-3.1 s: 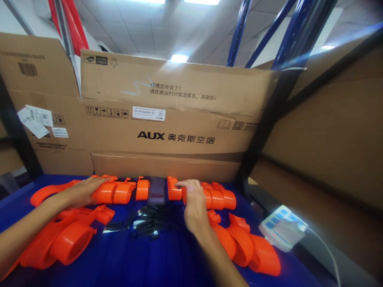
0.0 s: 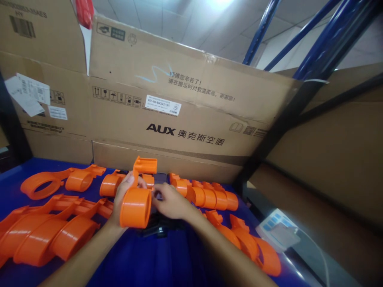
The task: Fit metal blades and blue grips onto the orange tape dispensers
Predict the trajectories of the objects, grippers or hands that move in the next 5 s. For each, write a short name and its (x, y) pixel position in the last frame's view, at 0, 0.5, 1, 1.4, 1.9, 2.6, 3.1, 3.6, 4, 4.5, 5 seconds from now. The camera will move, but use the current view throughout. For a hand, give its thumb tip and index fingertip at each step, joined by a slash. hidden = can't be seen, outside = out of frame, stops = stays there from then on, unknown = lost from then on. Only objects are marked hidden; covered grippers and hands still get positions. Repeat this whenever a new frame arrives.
orange tape dispenser: hidden (143, 205) (145, 208) (144, 208) (145, 207) (146, 209) (148, 210) (156, 215) (156, 215) (152, 215) (159, 220)
metal blade: hidden (165, 212) (161, 206) (162, 206) (163, 203) (176, 187) (179, 185) (182, 181) (181, 182) (179, 184) (177, 184)
right hand: (154, 198)/(152, 199) (162, 206)/(160, 207) (163, 209)/(158, 206) (161, 207)/(164, 208) (163, 203)/(165, 210) (175, 189)/(171, 185) (183, 184)/(183, 177) (186, 183)/(186, 178) (185, 183)/(184, 180) (185, 185)/(183, 181) (182, 185)/(181, 181)

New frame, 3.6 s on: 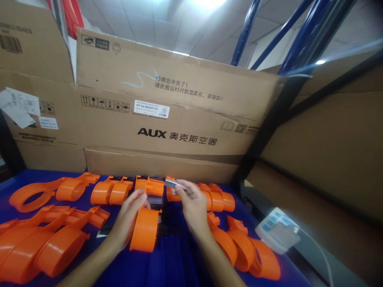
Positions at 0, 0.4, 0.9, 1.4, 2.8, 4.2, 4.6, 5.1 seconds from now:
orange tape dispenser: (146, 221) (146, 221) (141, 221) (149, 225) hidden (150, 229) (154, 236) (146, 240)
metal blade: (173, 184) (172, 185) (171, 187) (168, 187) hidden (154, 185) (158, 189) (154, 190)
black plastic clip: hidden hidden hidden hidden (169, 225) (171, 189) (159, 193) (154, 195)
right hand: (176, 185)/(177, 181) (176, 186)/(176, 182) (176, 187)/(175, 184) (173, 188)/(173, 184) (157, 221)/(155, 207) (178, 190)/(177, 185) (170, 195)/(169, 194) (169, 197)/(167, 195)

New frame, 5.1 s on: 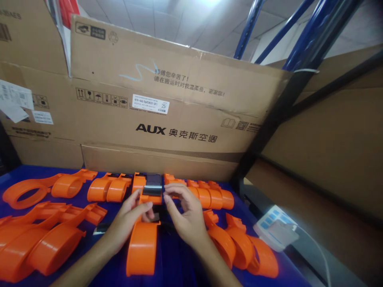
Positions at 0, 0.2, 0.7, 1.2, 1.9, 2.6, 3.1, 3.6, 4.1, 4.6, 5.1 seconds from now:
orange tape dispenser: (144, 238) (134, 233) (136, 234) (139, 237) (144, 241) (145, 238) (145, 238) (146, 239) (146, 239) (141, 244) (140, 247)
metal blade: (153, 187) (143, 183) (145, 184) (147, 186) (152, 188) (150, 187) (150, 188) (151, 189) (151, 189) hidden hidden
black plastic clip: (152, 192) (142, 187) (144, 188) (147, 191) (152, 194) (150, 193) (150, 194) (150, 195) (151, 195) (152, 196) hidden
blue grip: hidden hidden hidden hidden (169, 191) (170, 193) (162, 198) (160, 202) (159, 203) (161, 202) (155, 208)
left hand: (152, 200)/(151, 192) (145, 194)/(141, 195) (146, 195)/(142, 195) (148, 196)/(146, 195) (153, 198)/(153, 195) (151, 196)/(151, 195) (151, 197)/(151, 197) (152, 197)/(151, 196) (152, 199)/(150, 195) (153, 199)/(152, 184) (158, 208)/(161, 193)
right hand: (168, 195)/(166, 192) (165, 212)/(164, 213) (163, 229)/(164, 234) (170, 202)/(170, 205) (167, 192)/(165, 184) (167, 192)/(166, 195) (161, 200)/(166, 208) (161, 203)/(166, 211) (160, 204)/(164, 211) (171, 194)/(168, 185) (160, 201)/(165, 196)

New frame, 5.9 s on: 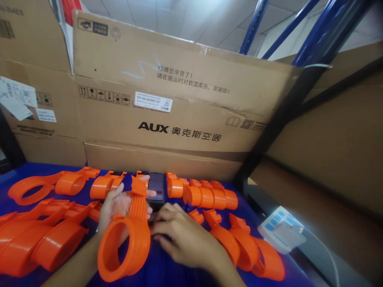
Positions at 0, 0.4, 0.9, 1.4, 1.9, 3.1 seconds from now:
orange tape dispenser: (128, 236) (127, 236) (129, 235) (144, 226) (160, 216) (158, 199)
blue grip: hidden hidden (161, 209) (173, 196) (172, 208) (166, 213)
right hand: (159, 235)/(152, 239) (155, 245)/(147, 250) (171, 205)/(171, 209) (174, 189)/(172, 180) (163, 218)/(161, 197) (156, 226)/(168, 193)

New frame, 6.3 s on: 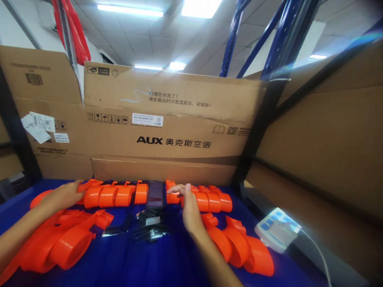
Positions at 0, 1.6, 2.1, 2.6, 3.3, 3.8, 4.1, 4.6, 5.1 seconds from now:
metal blade: hidden (153, 222) (153, 222) (154, 222) (165, 190) (165, 190) (166, 191) (161, 185) (157, 186)
right hand: (188, 184)/(168, 193) (166, 197)/(163, 200) (158, 218)/(157, 216) (160, 221)/(159, 218) (168, 188)/(170, 187) (167, 189)/(168, 188) (168, 190)/(168, 188) (169, 189)/(168, 185) (166, 196)/(164, 189)

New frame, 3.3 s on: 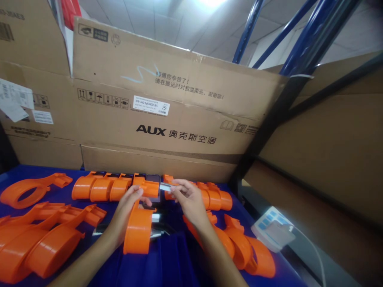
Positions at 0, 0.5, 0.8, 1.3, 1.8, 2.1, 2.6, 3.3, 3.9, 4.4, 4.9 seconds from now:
orange tape dispenser: (139, 222) (139, 223) (138, 225) (141, 221) (142, 226) (147, 229) (141, 230) stops
metal blade: (167, 187) (168, 187) (169, 188) (163, 182) (159, 183) (157, 184) (155, 182) stops
left hand: (144, 189)/(143, 192) (144, 189)/(143, 193) (145, 188)/(144, 191) (144, 187)/(143, 186) (148, 191)/(149, 191) (151, 194)/(150, 186) (147, 189)/(149, 189) stops
right hand: (171, 186)/(172, 183) (171, 187)/(170, 184) (172, 188)/(171, 185) (173, 186)/(170, 181) (170, 194)/(166, 186) (168, 195)/(163, 190) (165, 222)/(165, 217) (167, 232)/(165, 222) (166, 234)/(165, 222) (168, 230)/(165, 223) (163, 209)/(167, 209)

